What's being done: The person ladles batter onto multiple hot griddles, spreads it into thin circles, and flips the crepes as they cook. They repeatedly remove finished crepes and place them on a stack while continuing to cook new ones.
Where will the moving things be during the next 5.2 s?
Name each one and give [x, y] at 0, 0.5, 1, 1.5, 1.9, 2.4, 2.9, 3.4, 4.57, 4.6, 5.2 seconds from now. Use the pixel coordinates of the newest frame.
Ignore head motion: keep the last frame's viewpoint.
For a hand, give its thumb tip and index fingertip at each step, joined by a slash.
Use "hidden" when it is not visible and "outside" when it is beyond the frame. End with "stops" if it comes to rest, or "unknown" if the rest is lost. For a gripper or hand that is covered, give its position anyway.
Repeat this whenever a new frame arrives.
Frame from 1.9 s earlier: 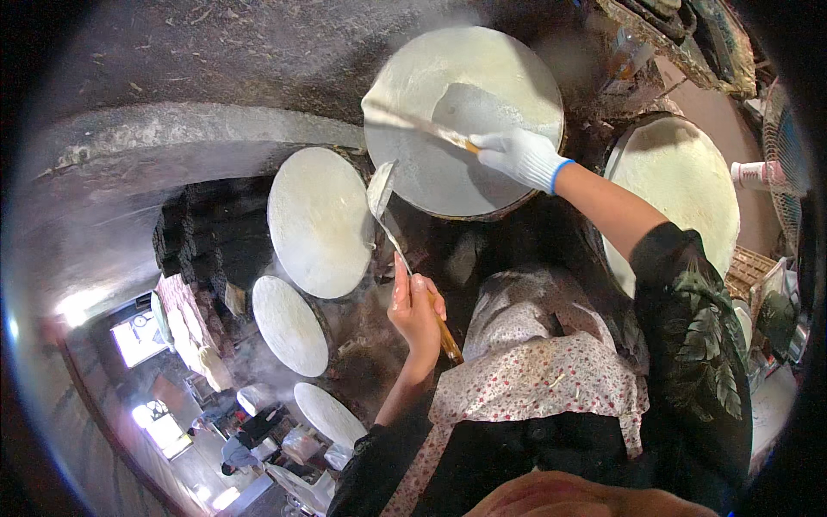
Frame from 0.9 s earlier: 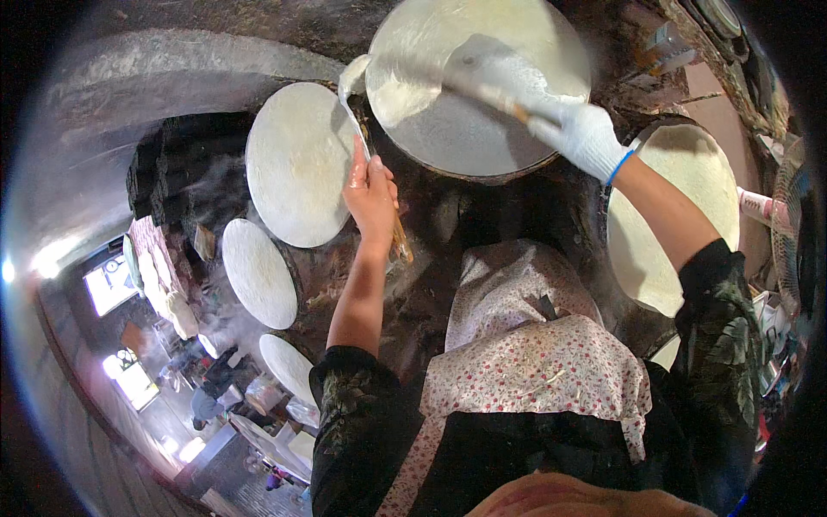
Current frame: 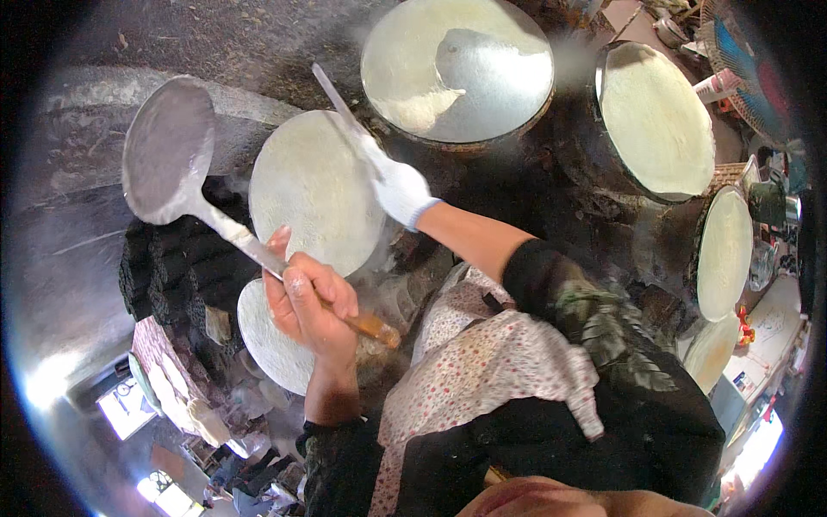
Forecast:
metal ladle with wooden handle: [246, 240] [284, 268] [329, 255] [357, 253] [408, 243] [437, 277] [441, 239] [450, 225] [384, 242] [382, 240] [409, 254]
long flat spatula with wooden handle: [349, 119] [391, 121] [438, 144] [491, 131] [501, 108] [513, 116] [527, 76] [502, 43] [486, 64] [481, 59] [478, 70]
left hand: [288, 270]/[282, 225] [312, 294]/[319, 271] [344, 292]/[347, 267] [385, 299]/[383, 278] [441, 285]/[440, 265] [467, 303]/[462, 282] [475, 269]/[468, 248] [482, 256]/[476, 240] [412, 271]/[415, 255] [412, 271]/[415, 257] [439, 287]/[439, 272]
right hand: [379, 170]/[366, 132] [415, 175]/[414, 140] [453, 190]/[453, 170] [484, 182]/[478, 148] [519, 175]/[517, 150] [539, 147]/[529, 122] [551, 136]/[545, 114] [533, 101]/[523, 80] [523, 109]/[519, 90] stops

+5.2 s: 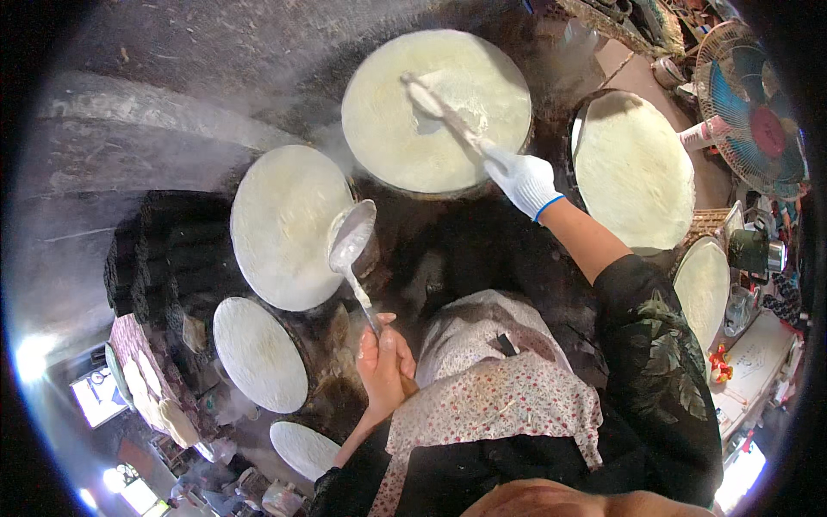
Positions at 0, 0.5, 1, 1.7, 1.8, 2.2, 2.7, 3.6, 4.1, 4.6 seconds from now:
metal ladle with wooden handle: [363, 299] [364, 303] [373, 163] [401, 205] [390, 207] [359, 198] [432, 166] [373, 204] [352, 236] [451, 293]
long flat spatula with wooden handle: [452, 119] [452, 141] [495, 128] [434, 169] [441, 170] [432, 194] [507, 171] [490, 173] [405, 162] [547, 223]
left hand: [386, 330]/[389, 316] [384, 330]/[387, 311] [374, 172]/[381, 156] [405, 201]/[413, 199] [386, 208]/[403, 196] [349, 211]/[375, 183] [439, 172]/[442, 167] [370, 215]/[389, 186] [338, 249]/[369, 226] [437, 312]/[457, 278]
right hand: [493, 163]/[486, 143] [495, 166]/[489, 148] [522, 199]/[521, 177] [481, 209]/[476, 193] [488, 214]/[479, 198] [483, 236]/[478, 217] [522, 246]/[527, 223] [510, 233]/[514, 211] [434, 186]/[419, 162] [548, 288]/[540, 276]

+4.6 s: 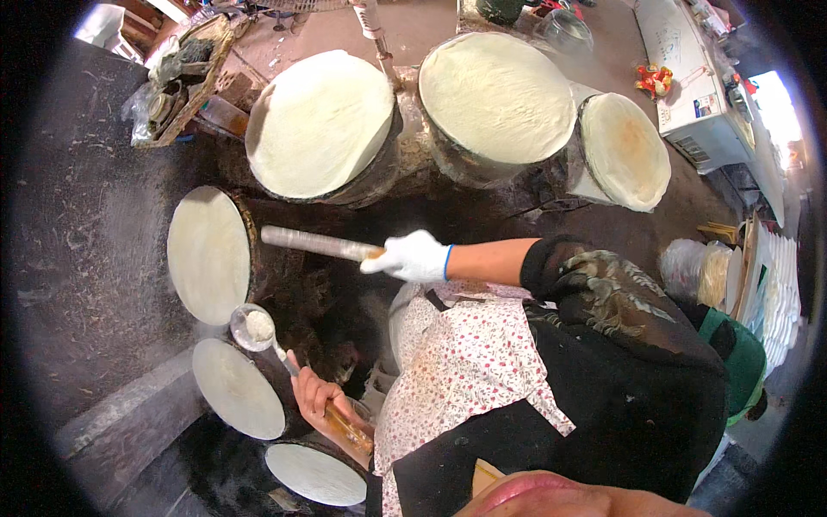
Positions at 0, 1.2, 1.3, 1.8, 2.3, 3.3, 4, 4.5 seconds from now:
metal ladle with wooden handle: [289, 366] [323, 354] [323, 347] [378, 324] [423, 318] [446, 338] [475, 314] [478, 334]
long flat spatula with wooden handle: [326, 244] hidden hidden [485, 101] [508, 96] [403, 96] [530, 147] [590, 182]
thin round crepe: [320, 124] [359, 52] [333, 58] [492, 106] [502, 107] [506, 119] [658, 111] [622, 151]
left hand: [291, 384]/[286, 354] [324, 371]/[322, 343] [319, 364]/[319, 336] [379, 338]/[377, 305] [425, 336]/[419, 303] [449, 356]/[436, 325] [470, 323]/[471, 292] [478, 351]/[474, 318]
right hand: [385, 272]/[365, 275] [351, 17]/[356, 10] outside [538, 157]/[535, 150] [559, 148]/[541, 122] [453, 60]/[447, 56] [693, 61]/[691, 55] [635, 201]/[634, 192]

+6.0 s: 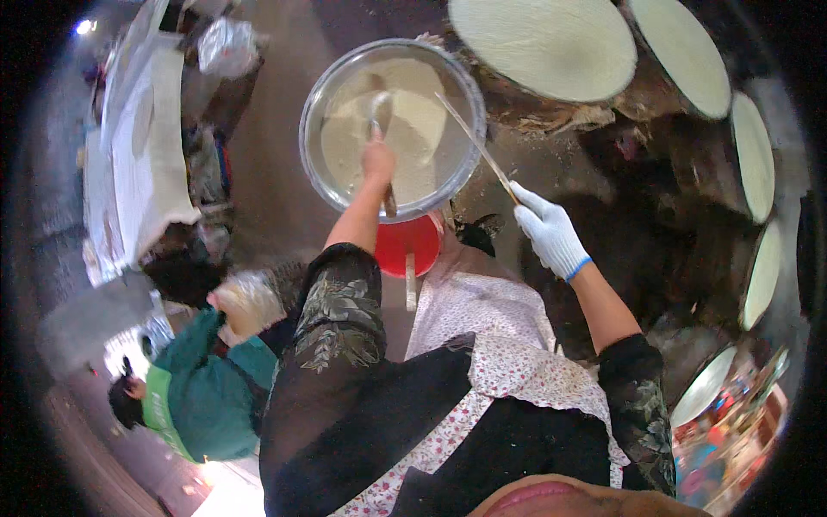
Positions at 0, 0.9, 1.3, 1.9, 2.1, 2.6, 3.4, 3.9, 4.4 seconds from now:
metal ladle with wooden handle: [379, 140] [338, 119] [285, 148] [329, 103] [636, 53] [772, 335] [709, 372] [751, 354] [746, 332]
long flat spatula with wooden handle: [481, 149] [381, 110] [322, 57] [549, 26] [721, 131] [698, 385] [679, 382] [690, 386] [709, 376]
left hand: [383, 144]/[378, 127] [333, 117]/[326, 149] [273, 138]/[272, 177] [339, 85]/[353, 90] [641, 75]/[643, 68] [775, 329]/[777, 324] [710, 356]/[709, 367] [750, 348]/[750, 353] [748, 325]/[746, 329]
right hand: [520, 215]/[515, 194] [447, 210]/[440, 166] [462, 215]/[449, 153] [591, 182]/[599, 139] [681, 227]/[692, 203] [685, 381]/[691, 383] [679, 355]/[672, 367] [697, 366]/[689, 375] [705, 364]/[697, 369]

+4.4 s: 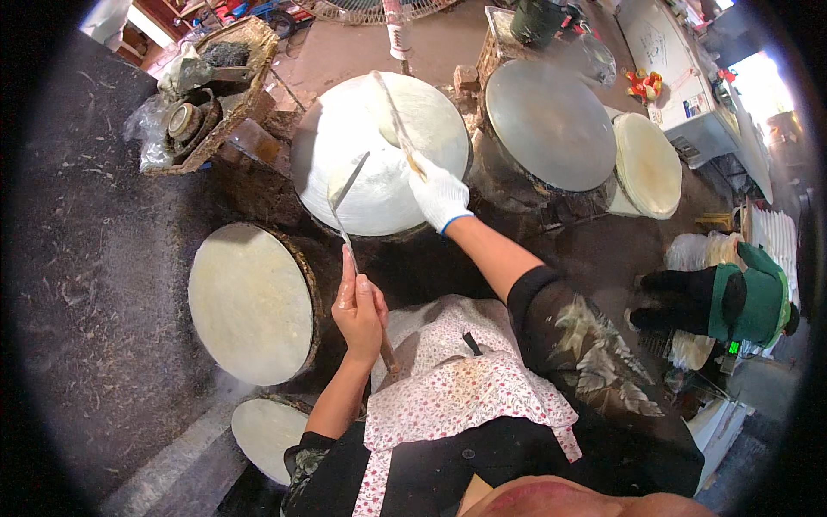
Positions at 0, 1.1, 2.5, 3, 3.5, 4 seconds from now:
metal ladle with wooden handle: [349, 246] [343, 276] [389, 304] [370, 324] [348, 268] [331, 318]
long flat spatula with wooden handle: [398, 127] [367, 129] [374, 166] [374, 157] [402, 142] [422, 140]
left hand: [361, 276]/[343, 247] [369, 305]/[342, 283] [422, 322]/[390, 310] [393, 327]/[362, 319] [373, 278]/[342, 267] [381, 341]/[323, 321]
right hand: [427, 176]/[431, 157] [410, 160]/[404, 146] [438, 164]/[421, 159] [424, 149]/[404, 145] [454, 149]/[437, 137] [500, 206]/[486, 174]

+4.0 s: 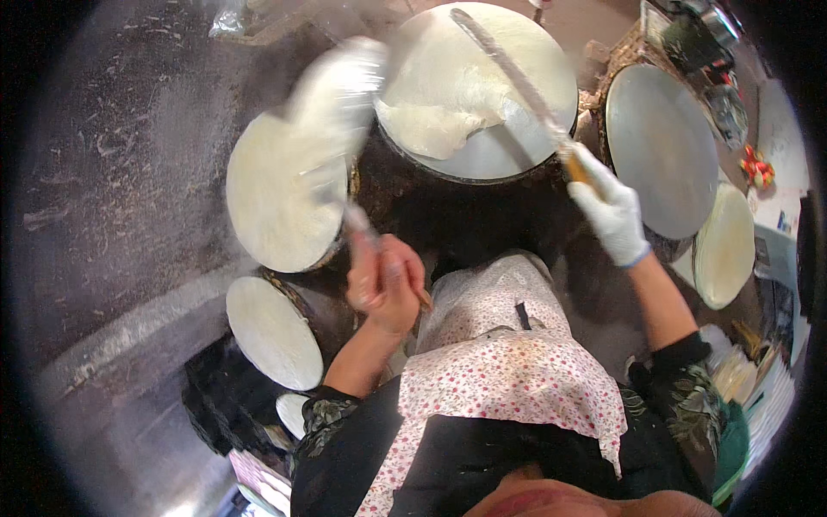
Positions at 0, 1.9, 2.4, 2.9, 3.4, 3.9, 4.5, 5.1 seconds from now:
metal ladle with wooden handle: [354, 213] [352, 232] [389, 197] [394, 202] [438, 135] [455, 187] [351, 227] [566, 156]
long flat spatula with wooden handle: [522, 88] [464, 133] [501, 76] [513, 98] [552, 97] [481, 123] [552, 150] [529, 133]
left hand: [391, 256]/[345, 213] [373, 271]/[341, 222] [404, 239]/[372, 188] [409, 235]/[388, 190] [438, 133]/[436, 111] [449, 177]/[456, 173] [339, 226]/[328, 264] [543, 145]/[559, 163]
right hand: [568, 189]/[570, 152] [486, 190]/[481, 154] [529, 146]/[528, 118] [527, 159]/[528, 142] [543, 166]/[545, 143] [513, 179]/[510, 157] [532, 220]/[543, 198] [526, 198]/[525, 164]

